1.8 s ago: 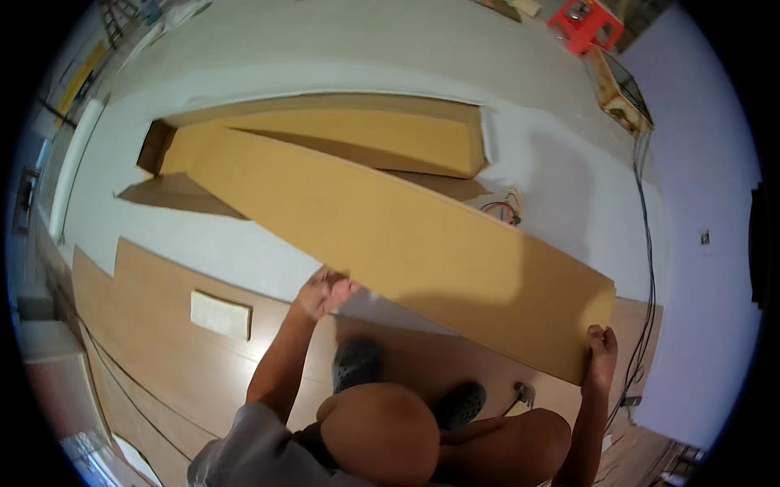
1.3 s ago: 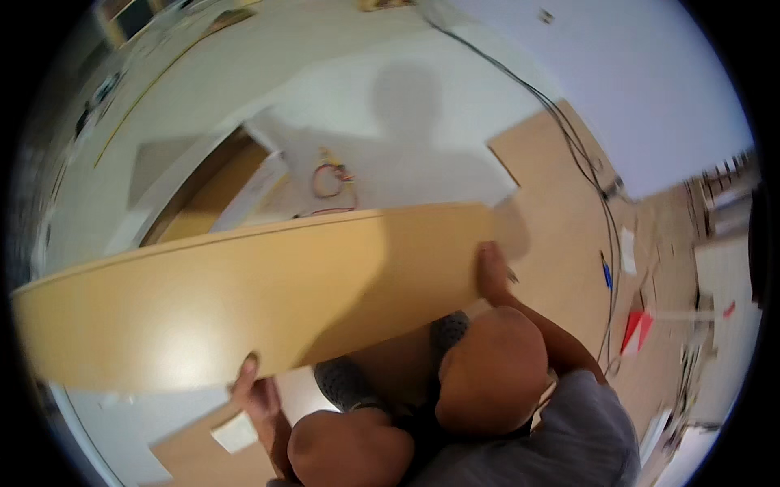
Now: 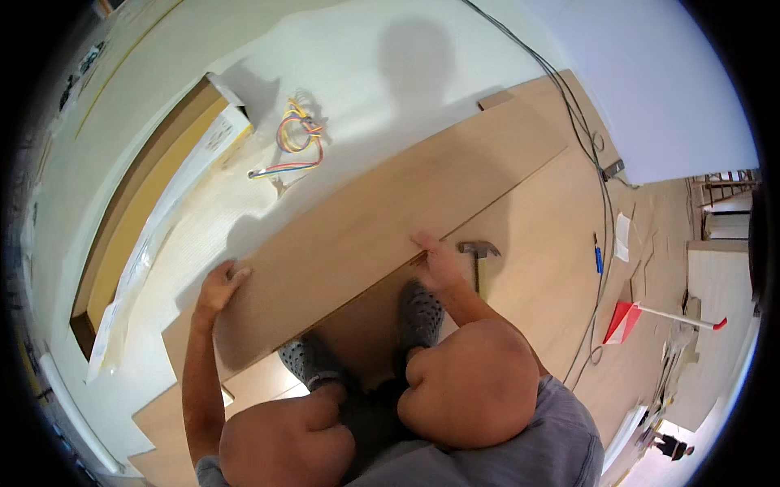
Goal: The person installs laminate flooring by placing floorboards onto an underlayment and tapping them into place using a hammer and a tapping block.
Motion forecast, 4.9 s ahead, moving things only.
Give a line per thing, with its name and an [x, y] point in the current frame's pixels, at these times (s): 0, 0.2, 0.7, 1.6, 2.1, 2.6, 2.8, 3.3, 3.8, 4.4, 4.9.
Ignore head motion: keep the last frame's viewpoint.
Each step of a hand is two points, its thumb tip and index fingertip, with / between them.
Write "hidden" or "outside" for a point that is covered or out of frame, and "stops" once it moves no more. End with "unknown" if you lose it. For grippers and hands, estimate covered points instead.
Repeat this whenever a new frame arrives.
light wood laminate floorboard: [360, 231] [351, 238] [333, 226] [328, 239] [325, 241] [323, 255] [320, 258] [341, 245] [345, 237] [333, 262] [341, 260]
left hand: [252, 274]/[237, 267] [245, 266]/[231, 281] [229, 254]/[213, 270] [236, 250]/[223, 267] [226, 260]/[217, 276] [189, 290]/[187, 299] [183, 294]/[183, 302] [203, 277]/[198, 294] [216, 265]/[207, 285] [231, 260]/[221, 275] [234, 263]/[222, 264]
right hand: [416, 234]/[411, 228] [407, 235]/[400, 229] [379, 226]/[368, 230] [395, 140]/[414, 138] [385, 147]/[402, 139] [340, 179]/[357, 172] [340, 177]/[357, 173] [374, 150]/[393, 155] [386, 140]/[403, 146] [391, 142]/[406, 145] [397, 143]/[404, 137]

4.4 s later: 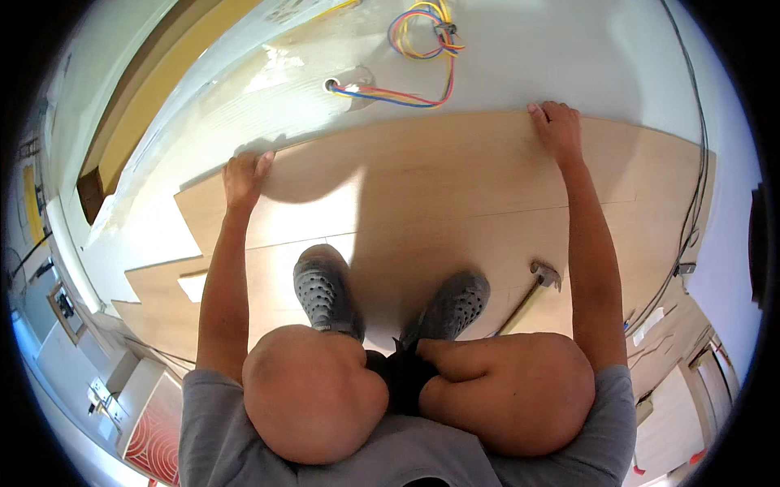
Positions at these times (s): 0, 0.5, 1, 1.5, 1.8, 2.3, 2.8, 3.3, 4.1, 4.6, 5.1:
light wood laminate floorboard: [390, 173] [402, 174] [410, 168] [411, 183] [422, 165] [414, 161] [409, 154] stops
claw hammer with yellow handle: [526, 300] [526, 300] [526, 300] [526, 300] [526, 300] [526, 300] [526, 300] [546, 280] [584, 352] [418, 302] [177, 272]
white rectangular tapping block: [193, 286] [193, 286] [193, 286] [193, 286] [193, 286] [193, 286] [193, 286] [205, 285] [197, 296] [164, 252] [166, 266]
left hand: [272, 155]/[255, 165] [275, 157]/[259, 153] [279, 154]/[267, 153] [285, 168]/[276, 163] [273, 160]/[267, 154] [266, 158]/[252, 149] [286, 274]/[259, 248] [236, 295]/[209, 284] [212, 300]/[194, 277] [201, 241]/[184, 244] [205, 240]/[184, 245]
right hand: [530, 105]/[542, 117] [535, 109]/[545, 106] [547, 105]/[554, 104] [551, 127]/[557, 127] [547, 118]/[553, 114] [571, 113]/[594, 105] [560, 200]/[580, 182] [529, 315]/[530, 317] [585, 324]/[580, 331] [571, 243]/[583, 254] [242, 229]/[228, 210]

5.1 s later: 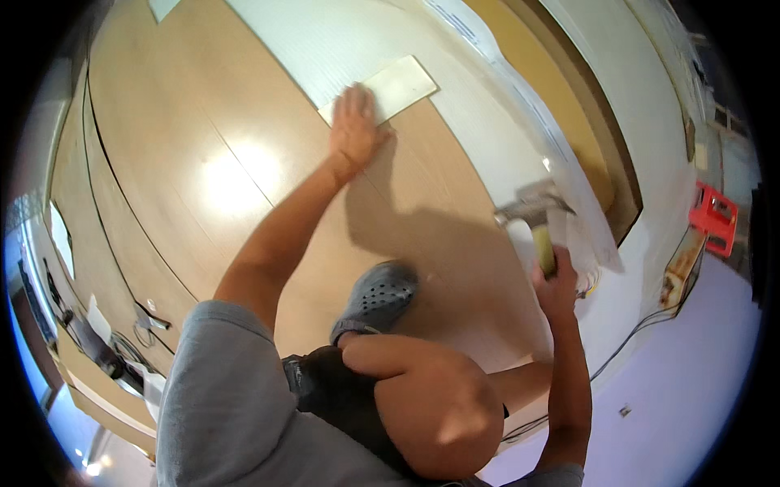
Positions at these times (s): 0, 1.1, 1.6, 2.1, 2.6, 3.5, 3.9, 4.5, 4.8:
claw hammer with yellow handle: [541, 237] [352, 54] [319, 32] [335, 30] [430, 129] [482, 411] [472, 401] stops
white rectangular tapping block: [384, 93] [372, 101] [374, 102] [376, 102] [403, 97] [398, 111] [428, 159] [488, 281] [471, 283]
left hand: [393, 130]/[370, 91] [420, 147]/[400, 117] [421, 149]/[403, 120] [421, 148]/[403, 120] [411, 152]/[403, 133] [363, 125]/[382, 91] [388, 166]/[426, 134] [464, 273]/[484, 253] [483, 262]/[495, 243]
right hand: [534, 261]/[547, 245] [366, 18]/[365, 19] [361, 17]/[357, 17] [375, 28]/[377, 26] [454, 151]/[453, 139] [467, 407]/[464, 411] [465, 398]/[459, 402] [465, 400]/[463, 404] [461, 404]/[459, 408]

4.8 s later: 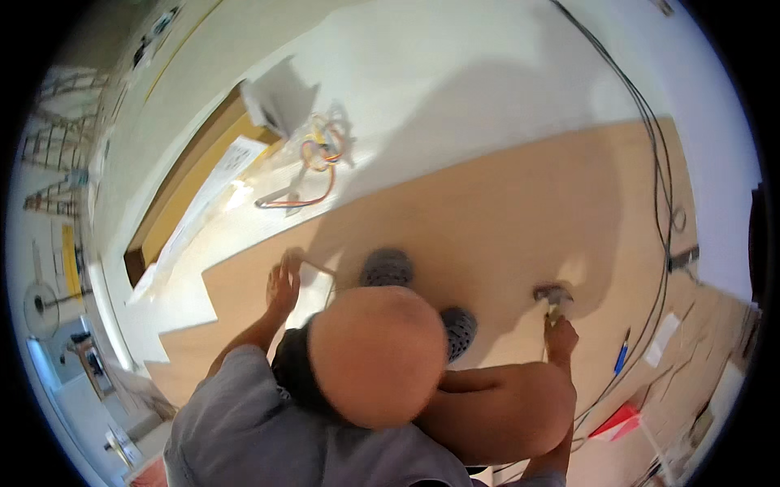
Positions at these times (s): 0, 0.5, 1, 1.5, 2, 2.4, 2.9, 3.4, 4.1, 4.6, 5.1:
light wood laminate floorboard: [183, 189] [183, 189] [215, 189] [212, 185] [204, 177] [206, 180] [201, 132] [171, 160] [324, 104] [294, 146] [131, 109]
claw hammer with yellow handle: [553, 310] [443, 261] hidden hidden hidden hidden hidden hidden hidden hidden hidden
left hand: [298, 275]/[288, 258] [285, 239]/[270, 234] [291, 242]/[275, 236] [293, 241]/[277, 234] [292, 239]/[276, 232] [292, 239]/[275, 231] [288, 238]/[273, 231] [292, 235]/[277, 229] [229, 212]/[242, 191] [175, 196]/[184, 180] unknown
right hand: [547, 319]/[559, 321] [371, 93]/[381, 94] [278, 127]/[288, 127] [271, 102]/[270, 112] [252, 102]/[248, 116] [257, 97]/[263, 107] [208, 86]/[216, 87] [198, 41]/[208, 46] outside [536, 111]/[539, 117] [521, 13]/[498, 20]

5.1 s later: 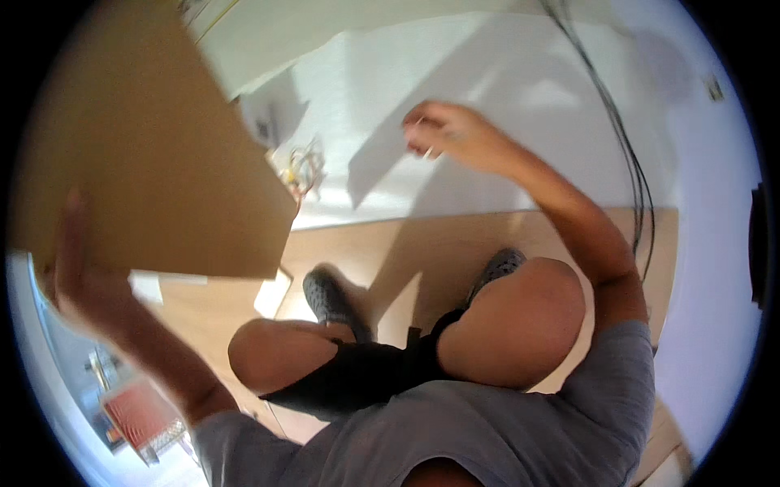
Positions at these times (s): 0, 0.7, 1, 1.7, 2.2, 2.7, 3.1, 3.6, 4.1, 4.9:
light wood laminate floorboard: [140, 158] [496, 156] [487, 182] [469, 199] [520, 198] [520, 191] [528, 181] [526, 174] [482, 172] [517, 182]
bunch of black power cables: [636, 183] [636, 183] [636, 183] [641, 200] [641, 196] [628, 197] [620, 183] stops
left hand: [89, 203]/[69, 190] [431, 189]/[417, 161] [395, 185]/[374, 199] [395, 188]/[368, 198] [458, 176]/[432, 181] [521, 147]/[495, 150] [522, 142]/[495, 145] [527, 141]/[499, 145] [448, 142]/[420, 154] [378, 154]/[367, 161]
right hand: [414, 136]/[405, 130] [491, 204]/[488, 195] [476, 244]/[463, 242] [631, 201]/[640, 196] [626, 201]/[631, 199] [620, 198]/[613, 196] [625, 166]/[626, 159] [620, 145]/[627, 144] [631, 146]/[637, 140] [596, 142]/[605, 148]

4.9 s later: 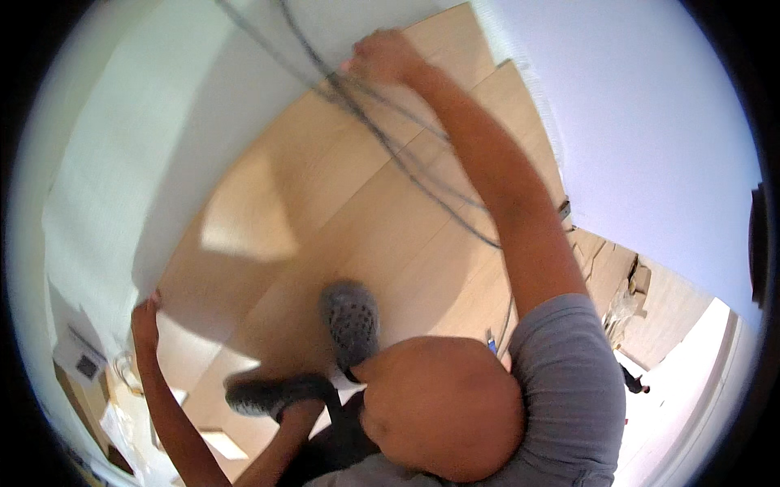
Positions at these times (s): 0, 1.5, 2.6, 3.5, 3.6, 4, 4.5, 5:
light wood laminate floorboard: [286, 189] [304, 164] [279, 177] [205, 270] stops
white rectangular tapping block: [222, 444] hidden hidden [208, 480] [210, 473] [211, 447] [201, 440] [168, 417]
left hand: [155, 294]/[157, 299] [170, 249]/[169, 264] [176, 237]/[173, 251] [210, 431]/[200, 424] [218, 440]/[207, 434] [238, 427]/[206, 430] [227, 422]/[200, 424] [208, 393]/[155, 378]
right hand: [350, 64]/[369, 58] [387, 21]/[399, 29] [402, 21]/[401, 10] [442, 199]/[443, 195] [445, 208]/[446, 205] [464, 250]/[466, 246] [453, 304]/[459, 297] [442, 395]/[447, 384]

